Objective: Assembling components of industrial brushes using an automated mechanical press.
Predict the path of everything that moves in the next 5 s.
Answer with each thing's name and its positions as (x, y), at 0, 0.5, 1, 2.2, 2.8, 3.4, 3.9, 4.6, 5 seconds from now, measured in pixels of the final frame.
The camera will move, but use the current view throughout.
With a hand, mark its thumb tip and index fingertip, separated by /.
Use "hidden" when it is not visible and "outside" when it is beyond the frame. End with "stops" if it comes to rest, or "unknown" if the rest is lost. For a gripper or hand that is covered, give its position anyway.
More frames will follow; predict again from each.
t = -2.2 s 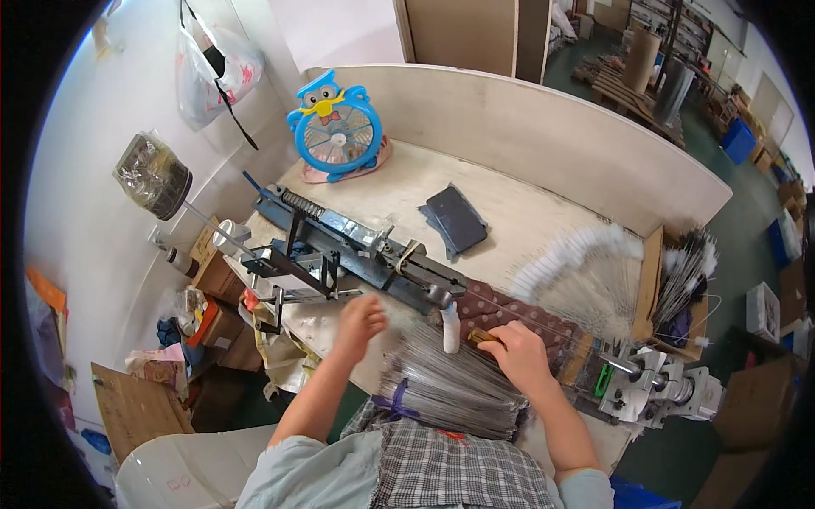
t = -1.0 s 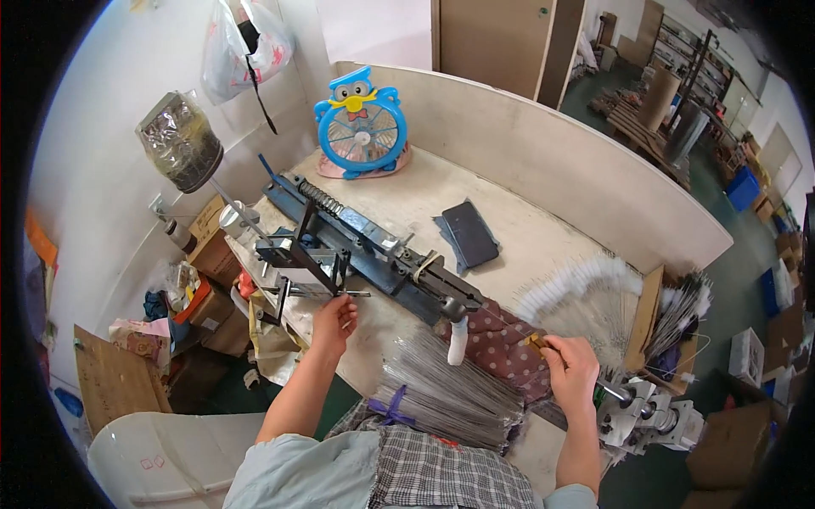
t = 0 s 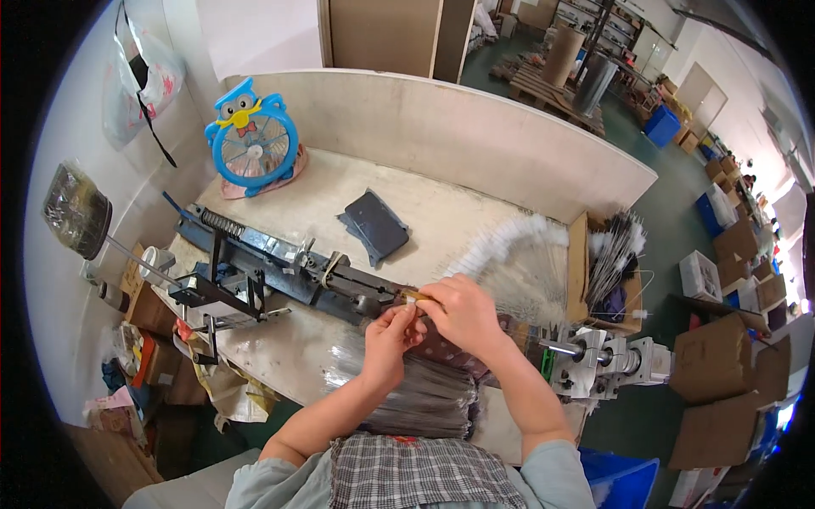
yellow bristle comb tool: (415, 295) (420, 307) (410, 301) (416, 302) (412, 316) stops
bundle of metal wires: (420, 415) (420, 415) (420, 415) (420, 415) (420, 415) (420, 415) (420, 415) (397, 429) (394, 426)
white bristle tuft: (410, 300) (407, 302) (410, 302) (415, 307) (429, 309) stops
left hand: (408, 305)/(418, 311) (384, 300)/(411, 302) (409, 310)/(410, 310) (382, 303)/(410, 303) (349, 334)/(353, 323) (216, 345)/(223, 342) (358, 383)/(343, 346) (360, 427)/(358, 407) (384, 419)/(385, 400)
right hand: (425, 298)/(426, 291) (410, 316)/(416, 293) (430, 320)/(430, 305) (450, 325)/(451, 313) (474, 381)/(477, 369) (441, 393)/(441, 376) (449, 442)/(465, 416) (447, 441)/(455, 415) (452, 429)/(451, 406)

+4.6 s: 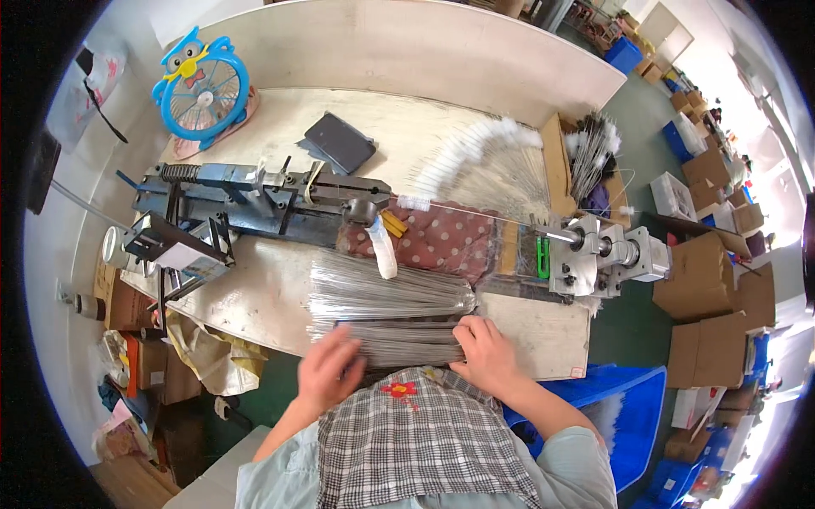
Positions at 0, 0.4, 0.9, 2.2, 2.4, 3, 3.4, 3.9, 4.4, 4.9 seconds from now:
white-wrapped clamp lever: (383, 249) (383, 249) (383, 249) (383, 249) (383, 249) (383, 249) (383, 249) (383, 249) (383, 249) (312, 231)
bundle of metal wires: (401, 345) (401, 338) (386, 329) (369, 317) (357, 321) (353, 326) (392, 310) (401, 301) (403, 296) (388, 294)
left hand: (359, 365)/(352, 341) (383, 350)/(380, 325) (422, 376)/(437, 364) (403, 357)/(427, 295) (407, 356)/(416, 334) (390, 363)/(383, 321) (370, 342)/(371, 306) (355, 300)/(361, 256) (375, 321)/(353, 273) (303, 205)/(324, 214)
right hand: (455, 364)/(458, 332) (458, 349)/(453, 321) (454, 334)/(453, 309) (440, 388)/(428, 374) (406, 392)/(393, 377) (410, 351)/(420, 332) (417, 324)/(433, 281) (442, 311)/(454, 264) (456, 318)/(463, 303) (468, 301)/(473, 299)

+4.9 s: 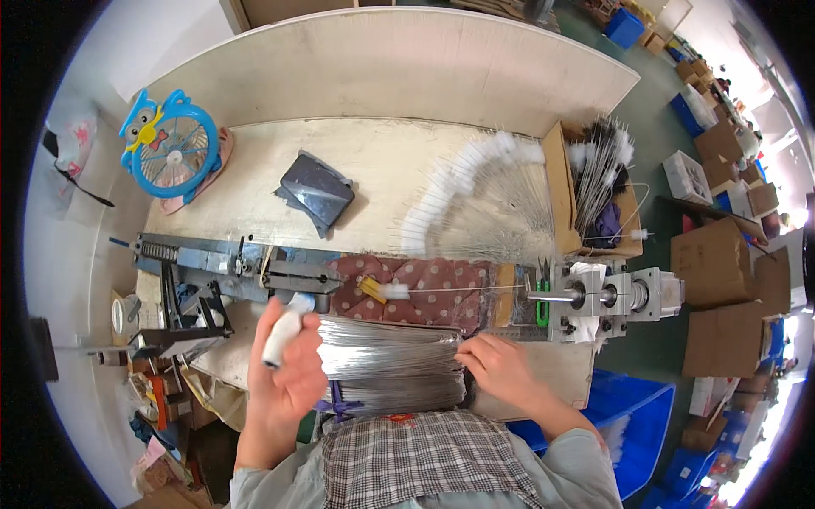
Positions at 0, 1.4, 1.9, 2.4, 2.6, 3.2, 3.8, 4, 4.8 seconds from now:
yellow bristle comb tool: (372, 290) (372, 290) (372, 290) (372, 290) (372, 290) (372, 290) (376, 302) (378, 300) (398, 320)
white-wrapped clamp lever: (284, 332) (326, 328) (326, 328) (309, 323) (262, 321) (349, 321) (339, 323) stops
wire brush stem: (439, 290) (526, 245) hidden hidden hidden hidden hidden hidden hidden
wire brush stem: hidden (419, 310) (407, 300) (396, 282) (391, 283) (408, 290) stops
black bristle dispenser crank: (178, 382) (178, 382) (178, 382) (178, 382) (178, 382) (178, 382) (178, 382) (173, 390) (196, 385)
left hand: (271, 303)/(289, 324) (490, 316)/(503, 302) (473, 286)/(485, 289) (323, 312)/(353, 321) (279, 303)/(310, 319) (376, 315)/(368, 310) (201, 391)/(202, 392) (177, 385)/(188, 389) (241, 328)/(251, 329)
right hand: (459, 358)/(464, 354) (587, 258)/(581, 245) (522, 296)/(521, 283) (362, 289)/(360, 282) (354, 285)/(353, 278) (409, 324)/(401, 311) (389, 303)/(390, 293) (392, 303)/(392, 292) (412, 315)/(413, 307)

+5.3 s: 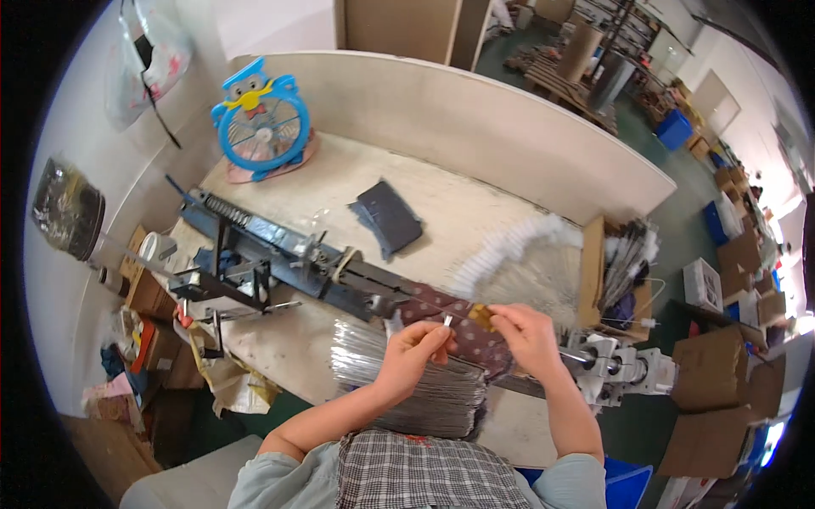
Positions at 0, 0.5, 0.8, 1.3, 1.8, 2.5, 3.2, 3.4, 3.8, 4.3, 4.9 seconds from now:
yellow bristle comb tool: (481, 316) (480, 331) (435, 298) (440, 303) (440, 298) (430, 296) (429, 296) (429, 297) (429, 297) (440, 303) (425, 319)
white bristle tuft: (447, 321) (448, 305) (433, 303) (428, 302) (428, 301) (431, 306) (426, 306) (430, 307) (433, 306) (438, 309) (449, 308)
left hand: (443, 331)/(451, 336) (440, 315)/(446, 318) (428, 309)/(436, 314) (403, 300)/(429, 305) (416, 306)/(428, 308) (426, 308)/(427, 315) (410, 308)/(426, 311) (418, 307)/(428, 308) (422, 307)/(429, 307) (418, 307)/(428, 311) (409, 334)/(407, 317)
right hand: (495, 322)/(492, 311) (499, 331)/(496, 319) (447, 305)/(448, 299) (442, 312)/(450, 296) (437, 318)/(437, 299) (444, 320)/(444, 303) (434, 315)/(434, 300) (437, 316)/(438, 302) (444, 319)/(446, 305) (463, 326)/(468, 313) (482, 381)/(487, 377)

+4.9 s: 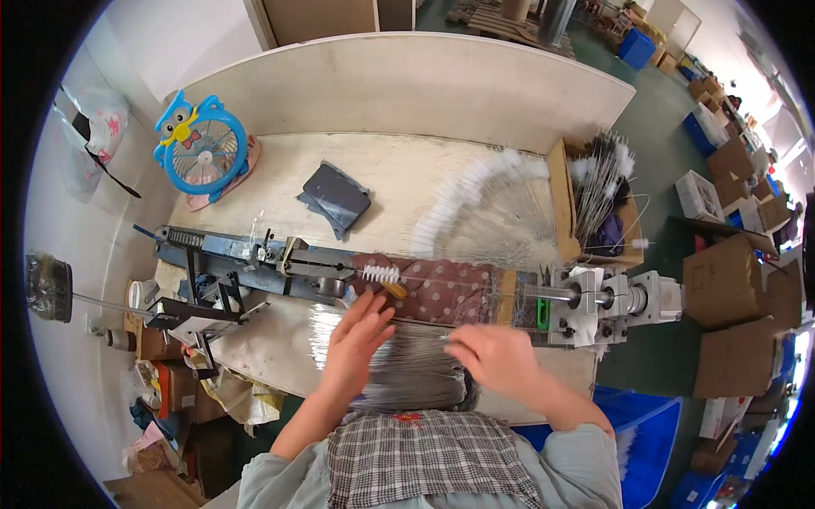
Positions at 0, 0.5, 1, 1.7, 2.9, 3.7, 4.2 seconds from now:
yellow bristle comb tool: (393, 288) (393, 288) (393, 288) (393, 288) hidden (387, 292) (398, 312)
white-wrapped clamp lever: (352, 296) (352, 296) (364, 316) (288, 301) (378, 322) (361, 316) (361, 316)
wire brush stem: (427, 280) (427, 280) (427, 280) (440, 296) hidden hidden hidden
wire brush stem: hidden hidden hidden hidden (417, 284) (434, 282) (434, 282)
white bristle tuft: (381, 274) (381, 274) (381, 274) (383, 298) hidden hidden hidden
black bristle dispenser crank: (209, 363) (188, 360) (202, 366) stops
left hand: (368, 312)/(370, 294) (180, 357)/(189, 357) (362, 319)/(364, 301) (470, 331)/(471, 324) (362, 299)/(369, 330) (329, 306)/(324, 302) (250, 321)/(257, 323)
right hand: (454, 346)/(460, 341) (481, 357)/(482, 352) (501, 355)/(490, 347) (585, 276)/(573, 259) (366, 282)/(369, 278) (392, 308)/(388, 291) (403, 318)/(408, 308)

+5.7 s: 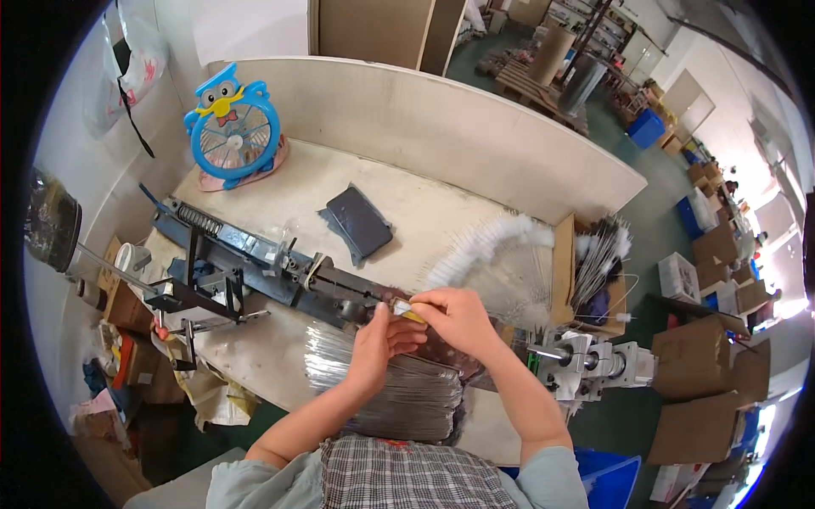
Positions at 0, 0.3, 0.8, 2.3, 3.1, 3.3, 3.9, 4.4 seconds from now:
white-wrapped clamp lever: (379, 339) (379, 339) (379, 339) (379, 339) (379, 339) (379, 339) (379, 339) (340, 327)
white bristle tuft: (401, 307) (392, 306) (410, 309) (405, 310) (438, 319) stops
left hand: (385, 306)/(409, 316) (375, 305)/(402, 306) (402, 312)/(403, 314) (385, 307)/(397, 312) (359, 340)/(363, 326) (216, 338)/(226, 338) (244, 343)/(251, 337) (334, 300)/(353, 324)
right hand: (416, 313)/(415, 307) (404, 319)/(410, 298) (424, 325)/(422, 310) (414, 318)/(417, 301) (463, 377)/(466, 369) (447, 409)/(450, 405) (483, 395)/(478, 390) (498, 395)/(493, 381)

